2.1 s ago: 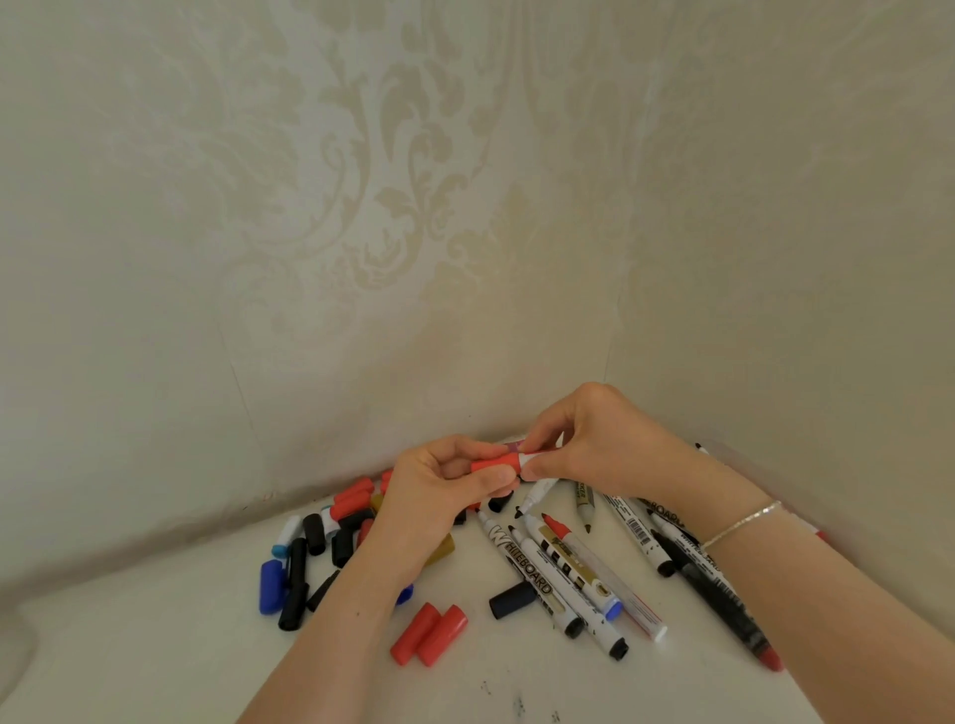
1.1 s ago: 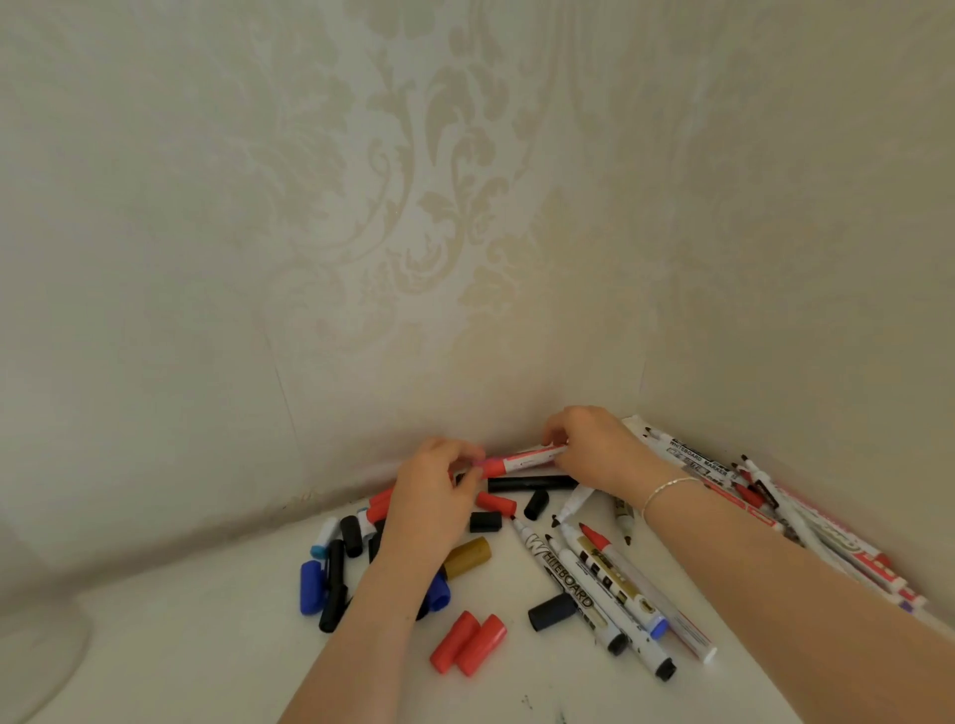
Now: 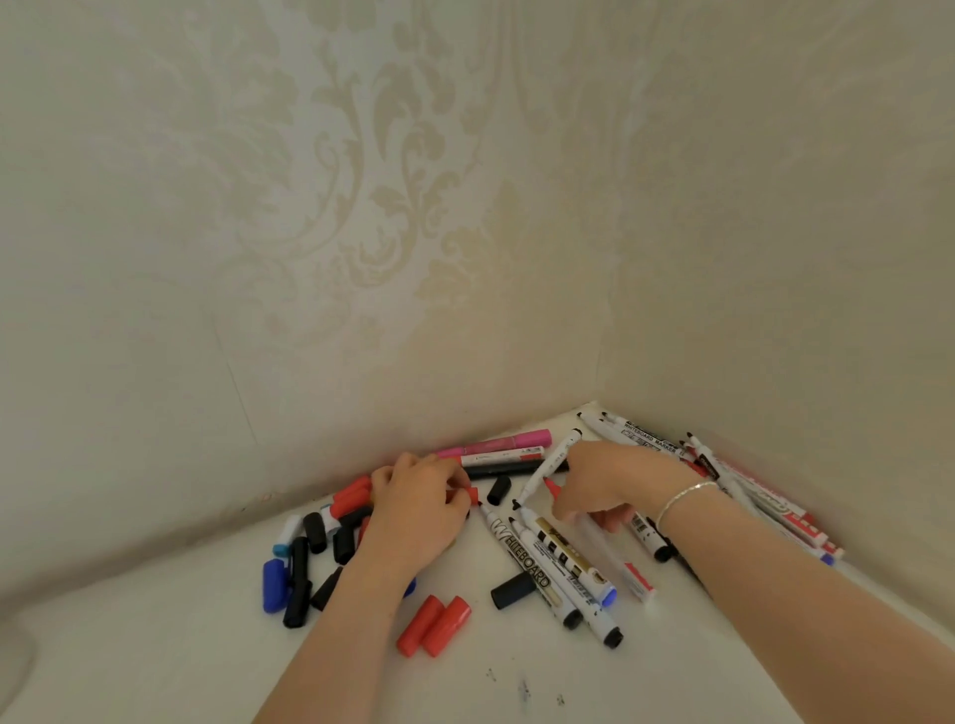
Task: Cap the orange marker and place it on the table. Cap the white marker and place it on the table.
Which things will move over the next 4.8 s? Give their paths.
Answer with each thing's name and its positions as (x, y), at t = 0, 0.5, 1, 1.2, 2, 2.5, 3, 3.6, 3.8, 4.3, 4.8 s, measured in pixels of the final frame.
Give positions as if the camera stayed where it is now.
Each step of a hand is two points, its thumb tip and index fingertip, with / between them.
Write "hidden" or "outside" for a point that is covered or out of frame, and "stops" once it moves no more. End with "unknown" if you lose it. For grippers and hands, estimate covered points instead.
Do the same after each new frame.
white marker with orange tip: (600, 540) (528, 437) (516, 447) (510, 437) (512, 429) (485, 447) (499, 448) stops
orange cap: (470, 496) (460, 437) (474, 449) (465, 443) (475, 438) (454, 450) stops
white marker with black label: (724, 478) (724, 478) (724, 478) (724, 478) (724, 478) (724, 478) (724, 478) (724, 478) (841, 562) (762, 483) (594, 453)
left hand: (464, 476)/(476, 473) (459, 434)/(469, 417) (470, 446)/(489, 437) (471, 432)/(483, 437) (412, 413)/(413, 401) (432, 433)/(439, 422) (441, 438)/(450, 426) (538, 472)/(551, 461) (552, 475)/(562, 466) (545, 479)/(555, 465) (532, 617)/(518, 580)
right hand: (565, 512)/(571, 499) (508, 439)/(519, 433) (497, 450)/(491, 442) (478, 438)/(474, 432) (491, 424)/(490, 415) (498, 433)/(492, 429) (695, 431)/(693, 431) (724, 502)/(744, 490) (726, 516)/(744, 512) (668, 456)/(691, 468) (565, 440)/(559, 439)

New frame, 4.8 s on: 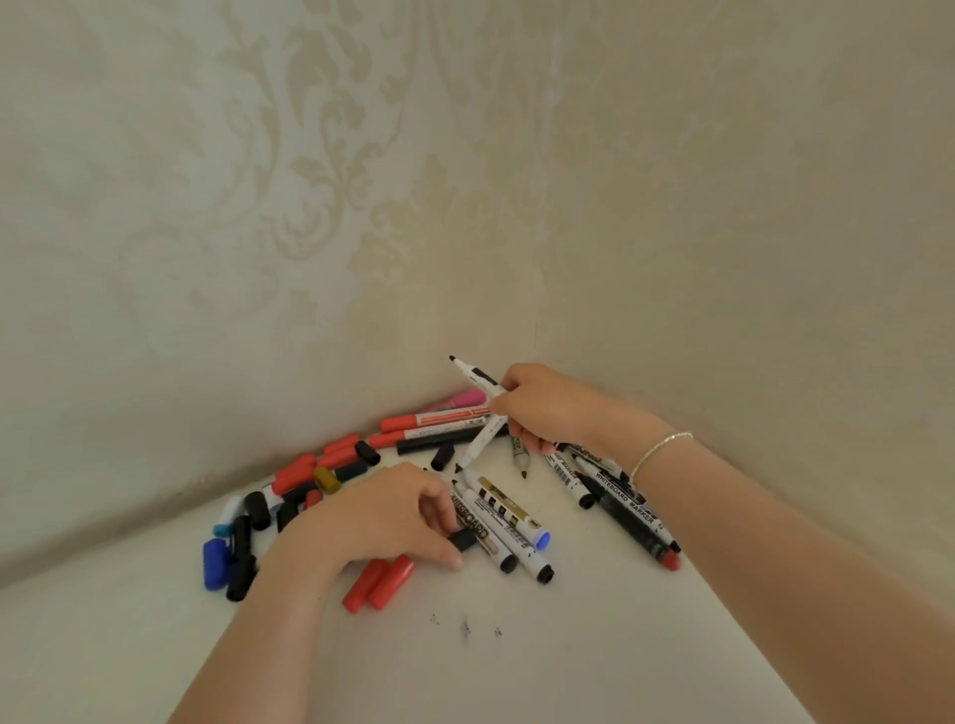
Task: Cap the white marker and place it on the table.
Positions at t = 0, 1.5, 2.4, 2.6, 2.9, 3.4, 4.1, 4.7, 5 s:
white marker with black label: (504, 396) (448, 394) (467, 385) (466, 385) (464, 375) (469, 378) (474, 366) (464, 381) (446, 391)
black cap: (461, 540) (407, 404) (391, 464) (392, 456) (385, 426) (392, 464) stops
black cap: (442, 457) (442, 457) (442, 457) (442, 457) (442, 457) (442, 457) (424, 410) (397, 387) (374, 386)
left hand: (472, 564)/(459, 534) (411, 408)/(419, 391) (410, 462)/(413, 448) (399, 431)/(411, 424) (385, 408)/(396, 406) (406, 458)/(413, 448) (429, 417)/(420, 406) (402, 401)/(400, 380) (378, 391)/(388, 383)
right hand: (498, 402)/(494, 402) (440, 398)/(431, 398) (470, 392)/(461, 393) (467, 393)/(460, 393) (464, 379)/(457, 382) (467, 384)/(461, 384) (470, 373)/(463, 371) (466, 390)/(453, 386) (448, 399)/(437, 391)

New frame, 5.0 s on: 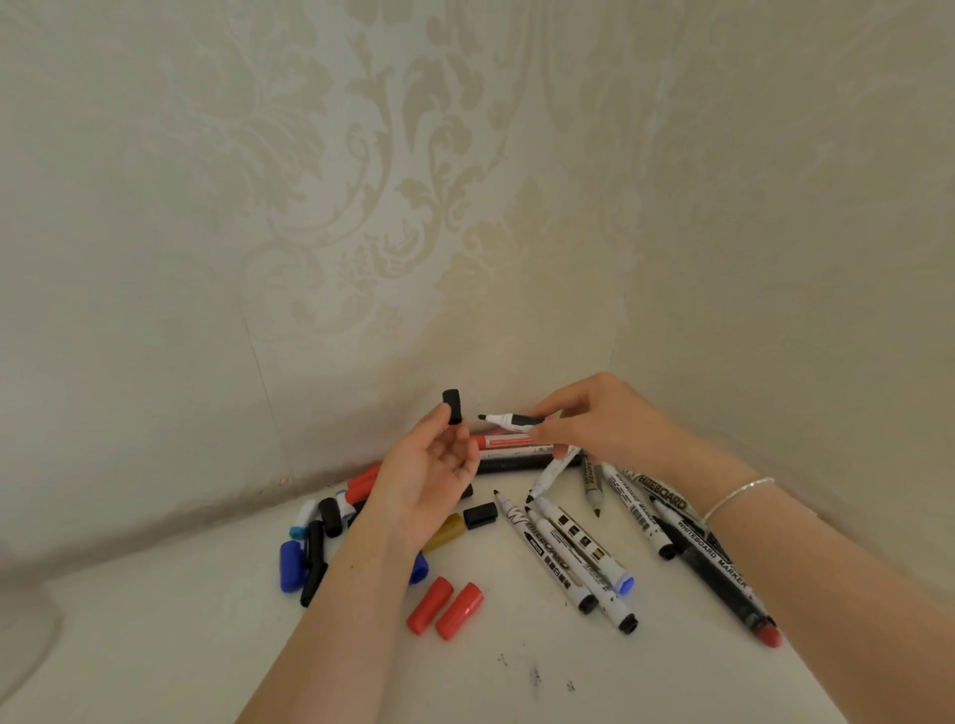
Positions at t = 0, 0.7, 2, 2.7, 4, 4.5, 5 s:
white marker with black label: (537, 422) (535, 423) (513, 435) stops
black cap: (452, 406) (483, 420) (480, 446) stops
white marker with black tip: (552, 470) (552, 470) hidden (553, 457) (518, 444) (505, 443) (498, 443)
short black cap: (480, 515) (480, 515) (480, 515) (480, 515) (468, 449) stops
left hand: (456, 411)/(464, 403) (486, 419)/(484, 414) (456, 429)/(467, 412) (476, 480)/(484, 480) (484, 458)/(496, 431) (466, 425)/(481, 443) (462, 423)/(473, 444)
right hand: (529, 427)/(517, 418) (525, 423)/(514, 417) (537, 429)/(515, 428) (554, 452)/(537, 448) (503, 446)/(490, 439) (476, 452)/(484, 444) (480, 453)/(487, 445)

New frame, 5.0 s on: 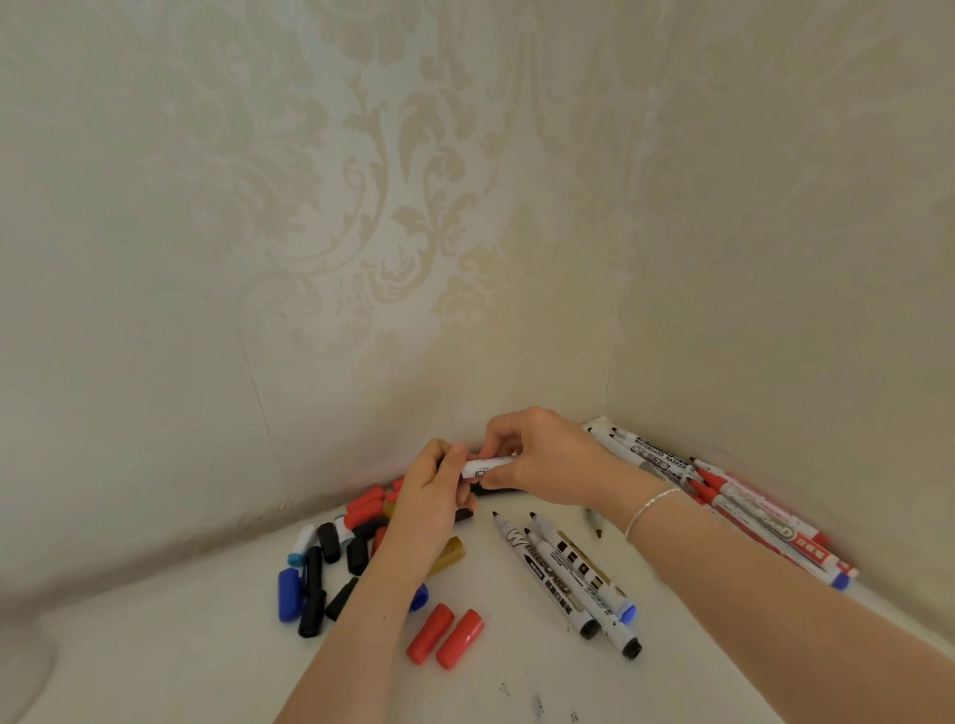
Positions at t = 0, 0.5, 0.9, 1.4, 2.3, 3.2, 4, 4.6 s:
white dual-tip marker: (621, 451) (621, 451) (621, 451) (605, 442) (509, 461) (397, 557) (378, 550) (364, 509)
white cap with blue end: (301, 545) (301, 545) (301, 545) (301, 545) (301, 545) hidden hidden (342, 471)
left hand: (460, 445)/(471, 466) (454, 468)/(464, 453) (458, 479)/(470, 461) (461, 475)/(471, 460) (445, 509)/(462, 511) (290, 511)/(330, 491) (313, 518)/(309, 519) (355, 481)/(357, 455)
right hand: (478, 475)/(485, 467) (495, 462)/(486, 447) (529, 441)/(519, 420) (632, 453)/(622, 442) (512, 474)/(494, 454) (442, 521)/(427, 504) (435, 528)/(417, 509) (437, 490)/(415, 473)

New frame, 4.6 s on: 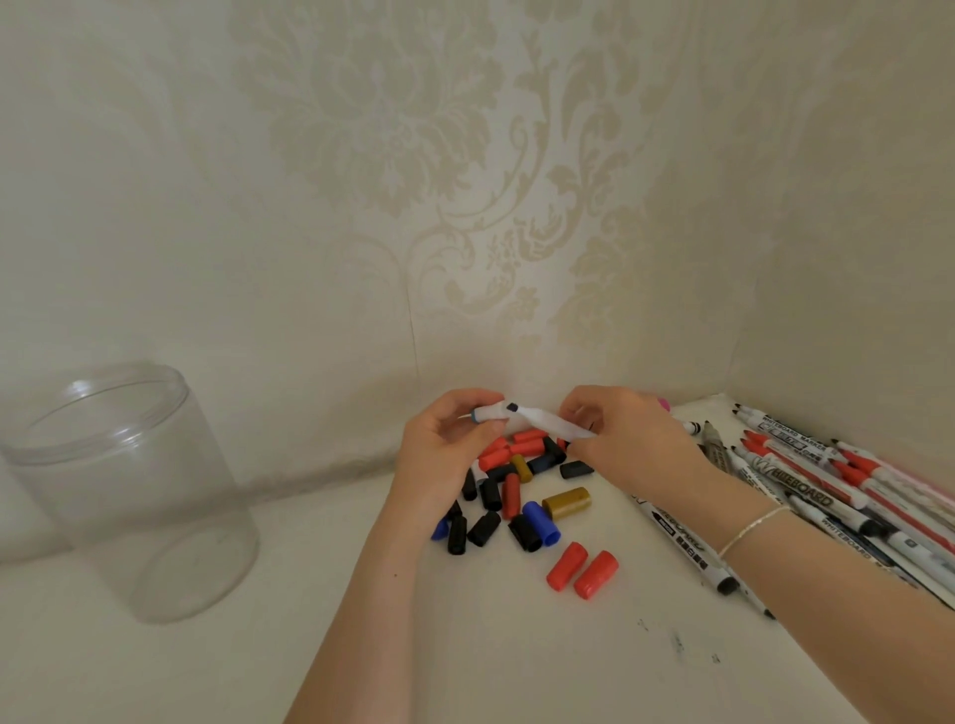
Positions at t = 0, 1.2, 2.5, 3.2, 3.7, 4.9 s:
white dual-tip marker: (564, 427) hidden (569, 371) (567, 364) (543, 389) (553, 376)
white cap with blue end: (489, 412) hidden (606, 331) (626, 332) (596, 353) (582, 338)
white cap with blue end: hidden hidden (468, 432) (492, 424) (489, 446) (494, 442)
left hand: (500, 423)/(503, 399) (502, 423)/(505, 439) (475, 426)/(470, 414) (491, 414)/(504, 419) (503, 415)/(523, 420) (505, 404)/(532, 412)
right hand: (574, 439)/(555, 421) (539, 428)/(521, 423) (548, 390)/(558, 371) (549, 379)/(560, 358) (523, 409)/(529, 398) (513, 411)/(515, 398)

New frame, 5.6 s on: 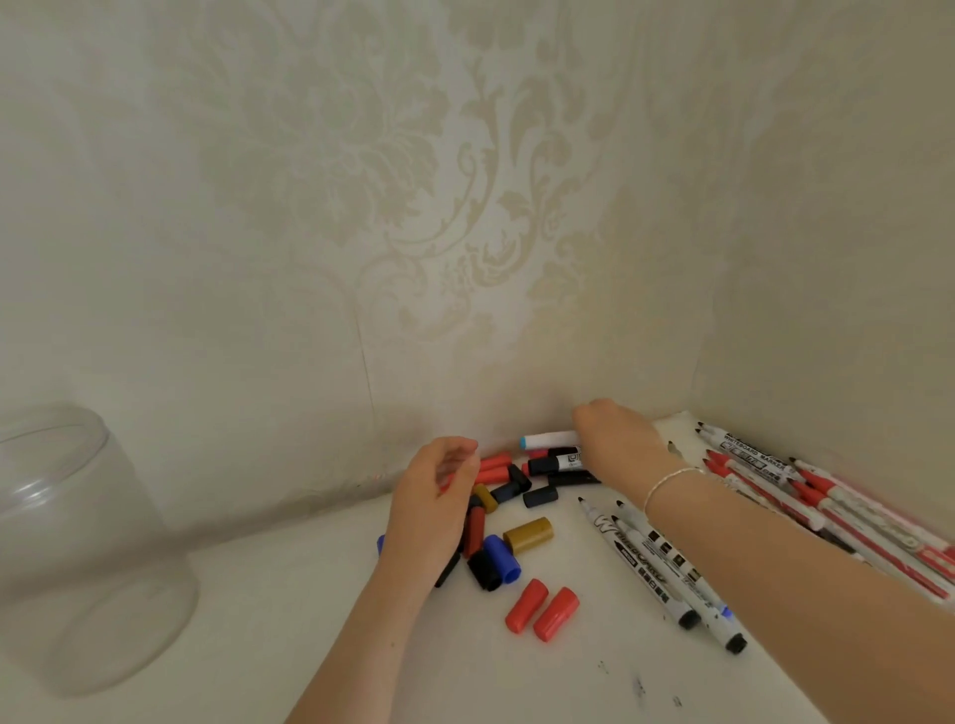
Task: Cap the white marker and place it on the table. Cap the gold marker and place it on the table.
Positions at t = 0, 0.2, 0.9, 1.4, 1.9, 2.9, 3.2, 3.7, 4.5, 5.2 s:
grey and gold dual-tip marker: (674, 473) (674, 473) (688, 497) (589, 380) (582, 403) (527, 424) (515, 420) (539, 419) (544, 410) (542, 404)
large gold cap: (528, 534) (528, 534) (528, 534) (528, 533) (511, 462) (469, 472) (466, 471) (493, 435) (570, 360) (583, 354)
small gold cap: (483, 497) (483, 497) (483, 497) (483, 497) (483, 497) (483, 497) (483, 497) (483, 497) (480, 492) (503, 452)
left hand: (470, 452)/(476, 437) (470, 456)/(477, 443) (497, 485)/(509, 474) (551, 522)/(540, 504) (516, 474)/(511, 450) (499, 454)/(496, 446) (490, 452)/(498, 459) (455, 444)/(473, 447) (484, 480)/(479, 466) (506, 460)/(511, 437)
right hand: (597, 440)/(584, 428) (583, 434)/(573, 426) (681, 483)/(685, 477) (581, 400)/(581, 399) (559, 402)/(560, 407) (526, 438)/(500, 426) (508, 441)/(498, 431) (555, 424)/(531, 419) (516, 412)/(514, 415) (519, 403)/(530, 400)

